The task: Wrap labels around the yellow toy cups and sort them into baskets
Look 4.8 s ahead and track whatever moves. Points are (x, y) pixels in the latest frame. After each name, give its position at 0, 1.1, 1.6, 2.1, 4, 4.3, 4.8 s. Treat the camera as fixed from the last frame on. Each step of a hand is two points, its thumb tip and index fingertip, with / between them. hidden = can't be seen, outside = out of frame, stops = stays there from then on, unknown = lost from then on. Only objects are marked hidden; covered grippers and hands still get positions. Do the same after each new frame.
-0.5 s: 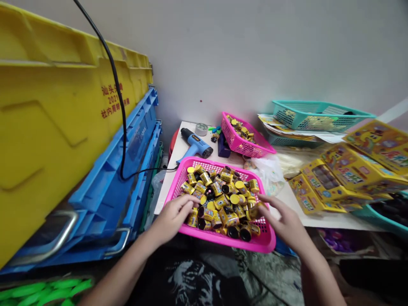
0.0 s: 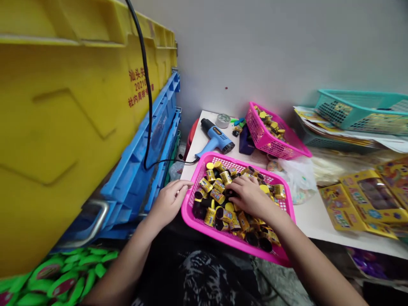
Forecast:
small black toy cup: hidden (367, 189) (354, 156) (315, 169) (400, 81) hidden hidden
right hand: (231, 197)/(227, 189) (359, 190)/(361, 181) (351, 157)/(353, 153) (304, 169)/(306, 166) (374, 91)/(384, 84) (375, 84)/(371, 85) (271, 186)/(265, 187)

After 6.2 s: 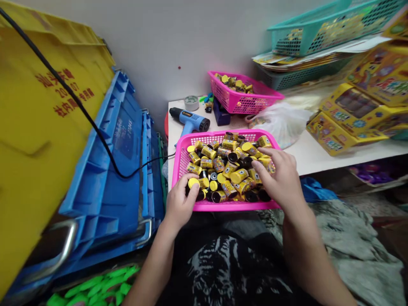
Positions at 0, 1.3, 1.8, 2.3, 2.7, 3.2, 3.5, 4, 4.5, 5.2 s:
black toy cup with yellow lid: (192, 185) (369, 209) (338, 202) (298, 204) (252, 187) (248, 204) (242, 198) (247, 196) (241, 193) (227, 201)
yellow printed label sleeve: hidden hidden (246, 138) (225, 158) (229, 175) (228, 207) (219, 191) (225, 196) (218, 195) (221, 201)
left hand: (195, 183)/(197, 178) (279, 176)/(273, 174) (247, 142)/(246, 143) (223, 159)/(219, 160) (227, 182)/(223, 179) (221, 208)/(224, 208) (221, 199)/(212, 175) (223, 188)/(220, 186) (216, 190)/(218, 186) (235, 210)/(231, 193)
right hand: (252, 164)/(253, 155) (379, 208)/(361, 194) (348, 202)/(332, 189) (303, 193)/(292, 196) (236, 183)/(233, 181) (235, 202)/(227, 205) (226, 193)/(230, 199) (236, 184)/(235, 194) (247, 196)/(242, 183) (238, 193)/(224, 191)

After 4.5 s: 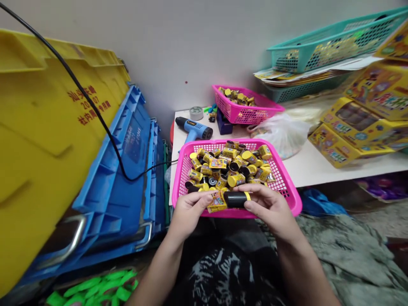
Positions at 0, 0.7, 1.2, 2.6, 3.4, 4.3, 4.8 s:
black toy cup with yellow lid: (237, 200) (223, 206) (225, 209) (215, 164) hidden hidden hidden
yellow printed label sleeve: (216, 201) (218, 206) (221, 209) (213, 164) hidden hidden hidden
black toy cup with yellow lid: hidden hidden hidden hidden (243, 164) (289, 189) (282, 200)
left hand: (213, 196)/(217, 192) (231, 215)/(227, 199) (237, 220)/(234, 201) (226, 171)/(224, 158) (199, 186)/(203, 187) (231, 192)/(231, 192) (229, 181)/(228, 182)
right hand: (243, 202)/(239, 190) (234, 199)/(221, 197) (239, 205)/(228, 199) (269, 182)/(265, 175) (239, 166)/(234, 159) (295, 182)/(291, 180) (283, 181)/(273, 188)

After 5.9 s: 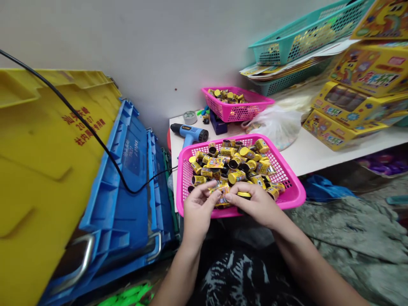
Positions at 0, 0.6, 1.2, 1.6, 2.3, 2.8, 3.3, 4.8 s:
black toy cup with yellow lid: (243, 198) (252, 183) (233, 195) (229, 205) (202, 171) hidden hidden hidden
yellow printed label sleeve: (221, 196) (224, 198) (224, 199) (223, 206) (199, 172) hidden hidden hidden
black toy cup with yellow lid: hidden hidden hidden hidden hidden (199, 203) (237, 184) (252, 201)
yellow printed label sleeve: hidden hidden hidden hidden hidden (210, 163) (210, 161) (209, 180)
left hand: (220, 192)/(215, 184) (216, 195)/(218, 194) (223, 196)/(223, 187) (238, 213)/(230, 196) (206, 174)/(204, 165) (184, 175)/(187, 168) (200, 164)/(203, 165) (203, 179)/(197, 180)
right hand: (225, 195)/(231, 205) (257, 183)/(251, 175) (238, 202)/(235, 181) (238, 195)/(221, 190) (245, 177)/(235, 178) (201, 205)/(199, 199) (235, 189)/(235, 181) (237, 218)/(237, 191)

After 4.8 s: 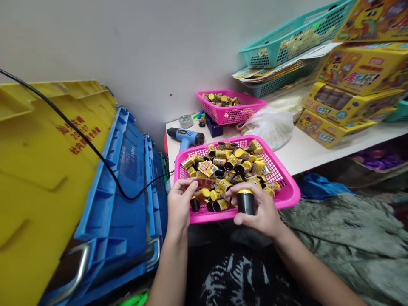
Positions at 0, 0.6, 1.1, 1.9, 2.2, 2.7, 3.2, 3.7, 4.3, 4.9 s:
black toy cup with yellow lid: (245, 202) (229, 191) (233, 180) (229, 197) (233, 195) (233, 193) (246, 199) (235, 184) (228, 198) (221, 201)
yellow printed label sleeve: (204, 183) (204, 180) (198, 181) (210, 200) (211, 199) (208, 201) (213, 197) (219, 200) (215, 201) (215, 202)
left hand: (198, 182)/(192, 184) (200, 182)/(195, 186) (195, 182)/(192, 182) (207, 194)/(204, 187) (211, 198)/(208, 189) (204, 191)/(205, 192) (208, 193)/(208, 193) (214, 196)/(215, 197) (214, 192)/(214, 194) (231, 208)/(225, 193)
right hand: (230, 220)/(231, 193) (216, 181)/(220, 186) (214, 173)/(214, 167) (211, 193)/(221, 203) (216, 191)/(223, 201) (230, 184)/(224, 186) (249, 186)/(243, 191) (240, 185)/(237, 172) (231, 203)/(226, 190) (232, 195)/(215, 187)

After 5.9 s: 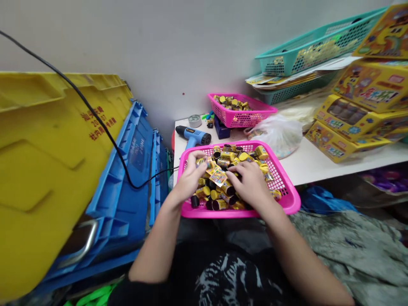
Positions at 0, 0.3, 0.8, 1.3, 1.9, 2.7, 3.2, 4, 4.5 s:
yellow printed label sleeve: (219, 177) (219, 179) (209, 169) (180, 179) (173, 185) (208, 182) (221, 176) (225, 181) (216, 194)
black toy cup with yellow lid: hidden hidden hidden hidden hidden (222, 185) (234, 182) (233, 186) (234, 198)
right hand: (226, 174)/(228, 174) (223, 175)/(223, 176) (214, 170)/(212, 156) (207, 206)/(206, 210) (190, 205)/(188, 201) (222, 193)/(220, 178) (234, 189)/(233, 181) (232, 195)/(231, 182) (232, 207)/(234, 191)

